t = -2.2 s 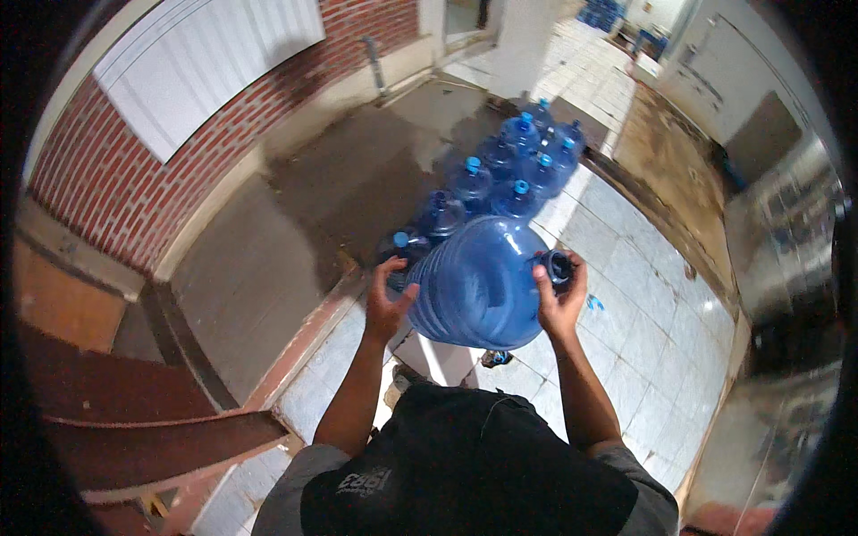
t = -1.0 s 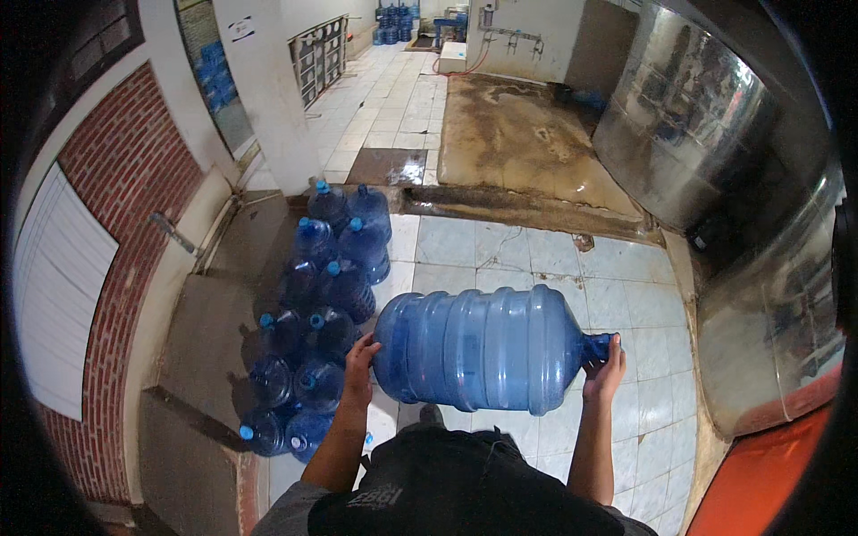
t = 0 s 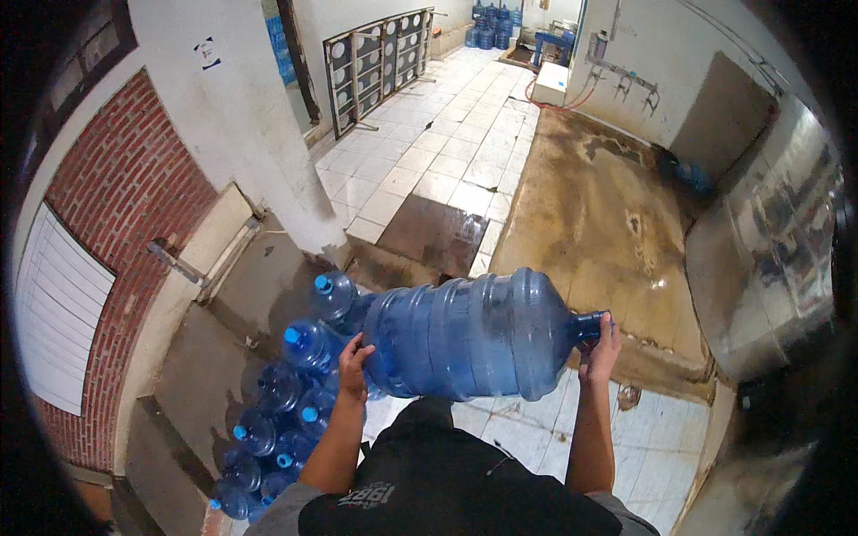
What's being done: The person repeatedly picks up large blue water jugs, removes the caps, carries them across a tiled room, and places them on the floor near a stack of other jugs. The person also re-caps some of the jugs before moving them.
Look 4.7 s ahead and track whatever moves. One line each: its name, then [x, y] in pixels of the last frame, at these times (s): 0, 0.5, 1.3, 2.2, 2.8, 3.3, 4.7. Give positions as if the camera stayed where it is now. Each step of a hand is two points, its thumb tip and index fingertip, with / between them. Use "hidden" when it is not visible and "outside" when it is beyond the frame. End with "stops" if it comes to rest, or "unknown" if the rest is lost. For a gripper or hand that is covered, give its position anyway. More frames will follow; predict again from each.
ribbed blue water jug: [469, 336] [502, 183] [484, 77] [492, 48] [491, 34] [495, 27] [484, 13]
left hand: [369, 346]/[367, 331] [428, 185]/[428, 184] [443, 84]/[438, 88] [464, 51]/[458, 53] [469, 35]/[464, 37] [476, 28]/[472, 29] [470, 13]/[467, 14]
right hand: [608, 315]/[602, 315] [602, 188]/[599, 192] [541, 74]/[539, 78] [531, 50]/[530, 52] [526, 36]/[525, 38] [525, 29]/[524, 30] [505, 13]/[505, 16]

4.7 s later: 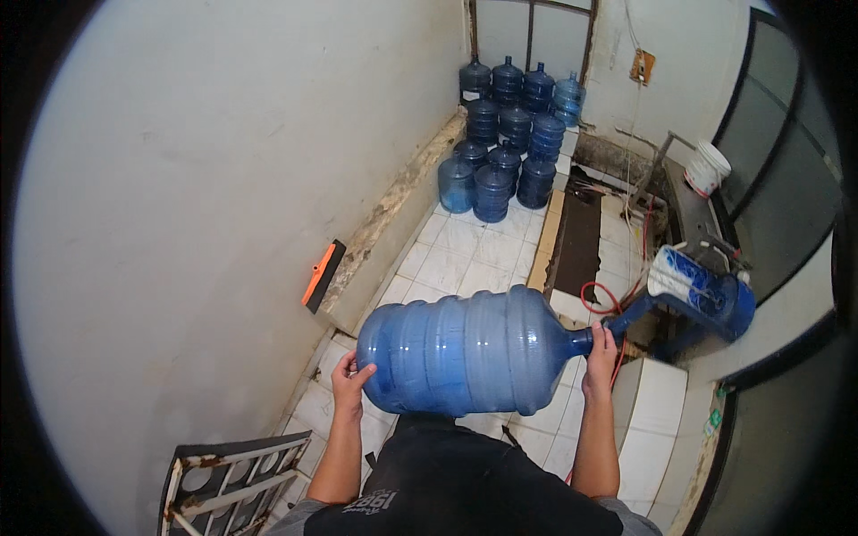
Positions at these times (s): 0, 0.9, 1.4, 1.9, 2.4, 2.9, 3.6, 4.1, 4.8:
ribbed blue water jug: [463, 354] [523, 162] [538, 135] [542, 156] [528, 180] [530, 180] [530, 185] [530, 185] hidden
left hand: [375, 367]/[363, 350] [467, 165]/[461, 161] [493, 152]/[488, 155] [526, 165]/[523, 179] [523, 184]/[519, 192] [526, 178]/[527, 182] [482, 186]/[480, 186] [548, 222]/[543, 222] [565, 346]/[563, 334]
right hand: [597, 325]/[590, 326] [603, 169]/[598, 177] [584, 119]/[586, 124] [545, 153]/[553, 152] [528, 181]/[534, 180] [530, 186]/[536, 183] [550, 272]/[549, 279] [442, 320]/[437, 324] [397, 334]/[394, 335]

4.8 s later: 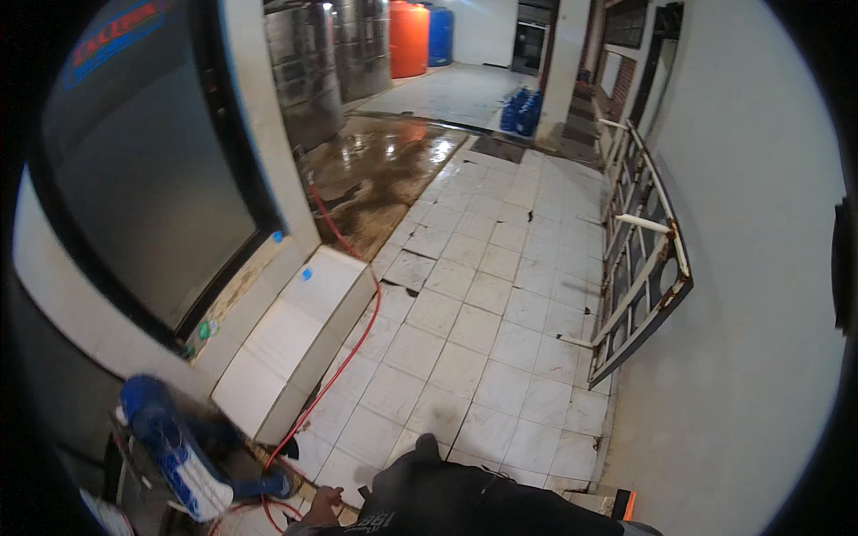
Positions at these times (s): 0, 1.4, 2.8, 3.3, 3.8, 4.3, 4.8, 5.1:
left hand: [346, 481]/[345, 493] [422, 234]/[416, 241] [451, 109]/[449, 111] [447, 118]/[442, 122] [455, 103]/[452, 106] [473, 86]/[471, 88] [465, 87]/[465, 89] [475, 82]/[472, 83]
right hand: [529, 500]/[532, 499] [528, 238]/[531, 242] [508, 159]/[509, 163] [506, 113]/[507, 115] [508, 116]/[508, 117] [508, 107]/[509, 109] [508, 79]/[508, 80] [512, 96]/[512, 98]

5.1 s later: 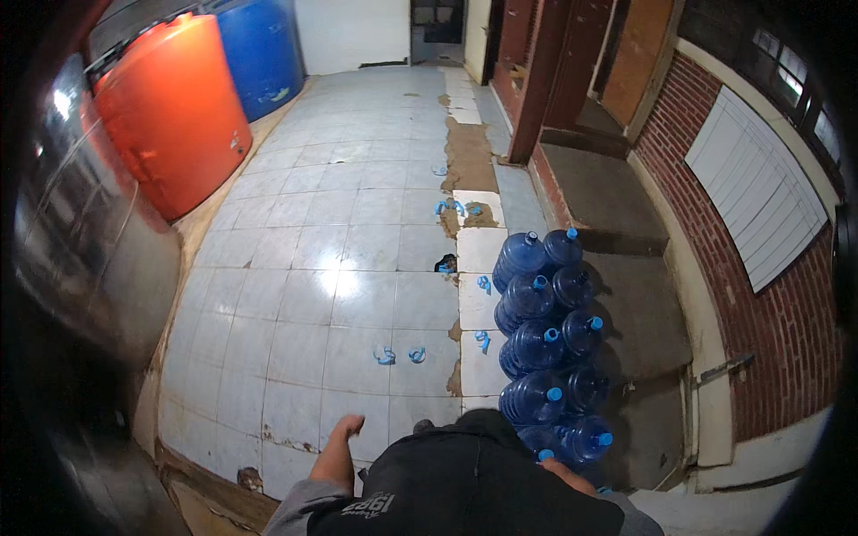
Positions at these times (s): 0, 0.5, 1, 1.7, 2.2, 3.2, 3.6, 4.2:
blue water jug with label: [520, 257] [520, 257] [520, 257] [527, 262] [529, 245] [542, 180] [551, 180] [549, 166]
blue and white jug cap with tear strip: [532, 237] [532, 237] [532, 237] [537, 242] [540, 221] [552, 142] [554, 135] [555, 112]
left hand: [369, 419]/[364, 429] [403, 320]/[392, 328] [392, 283]/[385, 284] [500, 211]/[500, 213] [513, 219]/[515, 221] [544, 171]/[557, 163] [553, 166]/[561, 161] [553, 149]/[565, 147]
right hand: [532, 462]/[531, 465] [523, 373]/[524, 377] [524, 258]/[523, 262] [522, 260]/[534, 265] [528, 236]/[541, 244] [562, 156]/[559, 161] [563, 154]/[565, 158] [568, 128]/[569, 131]

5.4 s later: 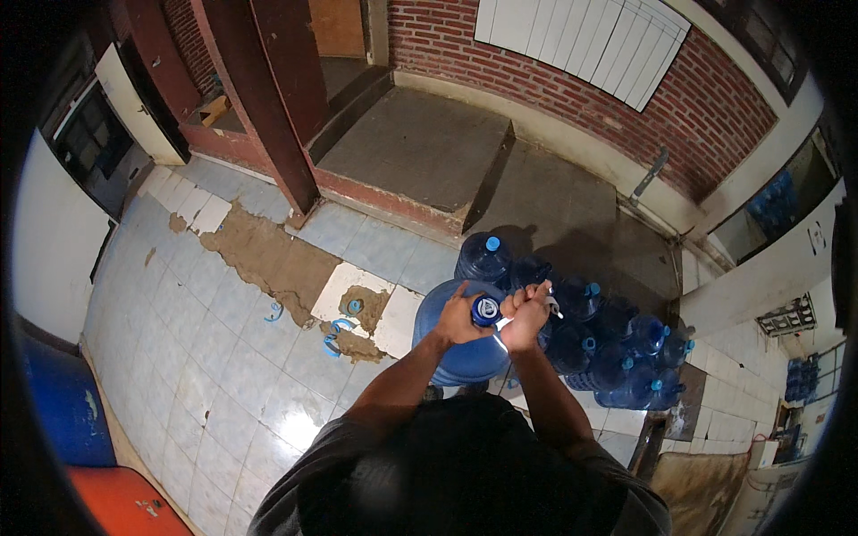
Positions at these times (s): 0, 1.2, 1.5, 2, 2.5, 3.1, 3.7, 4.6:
blue water jug with label: [463, 332] [437, 341] [509, 378] [630, 483] [671, 521] [704, 506] [753, 456] [775, 418]
left hand: [492, 328]/[490, 301] [463, 347]/[465, 322] [535, 397]/[549, 366] [622, 497]/[654, 475] [660, 480]/[661, 468] [703, 456]/[694, 459] [750, 421]/[747, 416] [777, 388]/[774, 386]
right hand: [551, 280]/[532, 292] [501, 370]/[507, 372] [544, 404]/[556, 390] [629, 491]/[648, 486] outside outside [752, 499]/[749, 497] [773, 457]/[771, 457]

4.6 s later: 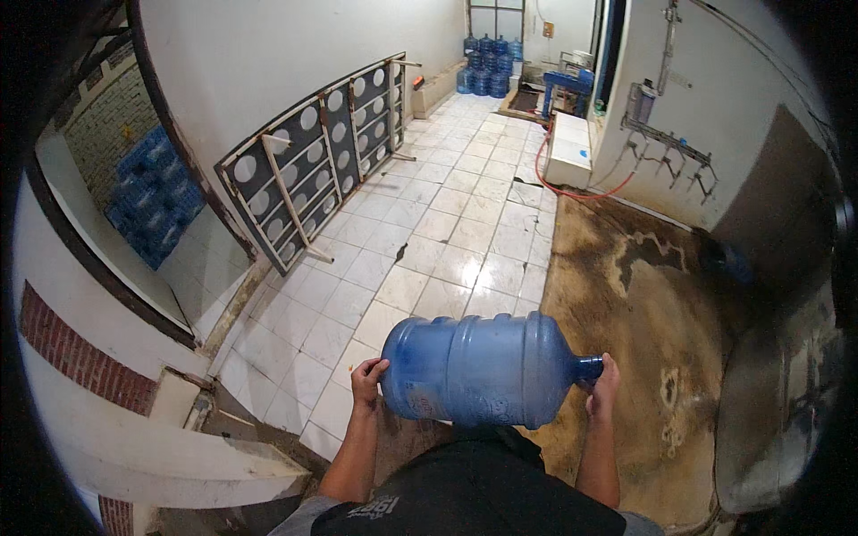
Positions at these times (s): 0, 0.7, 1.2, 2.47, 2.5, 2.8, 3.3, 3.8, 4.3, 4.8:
blue water jug with label: [479, 370] [440, 192] [476, 136] [477, 77] [477, 75] [472, 66] [473, 59] [470, 54] [463, 50] [463, 60]
left hand: [386, 363]/[384, 362] [372, 204]/[374, 209] [424, 135]/[425, 139] [448, 78]/[446, 80] [447, 77]/[446, 79] [446, 71]/[444, 73] [451, 61]/[450, 63] [450, 56]/[448, 58] [444, 60]/[444, 62] [455, 64]/[455, 70]
right hand: [607, 356]/[600, 359] [522, 168]/[524, 174] [544, 133]/[542, 138] [517, 73]/[516, 75] [516, 72]/[514, 73] [504, 59]/[503, 61] [501, 54]/[502, 56] [491, 49]/[493, 50] [475, 39]/[477, 41] [464, 54]/[466, 54]

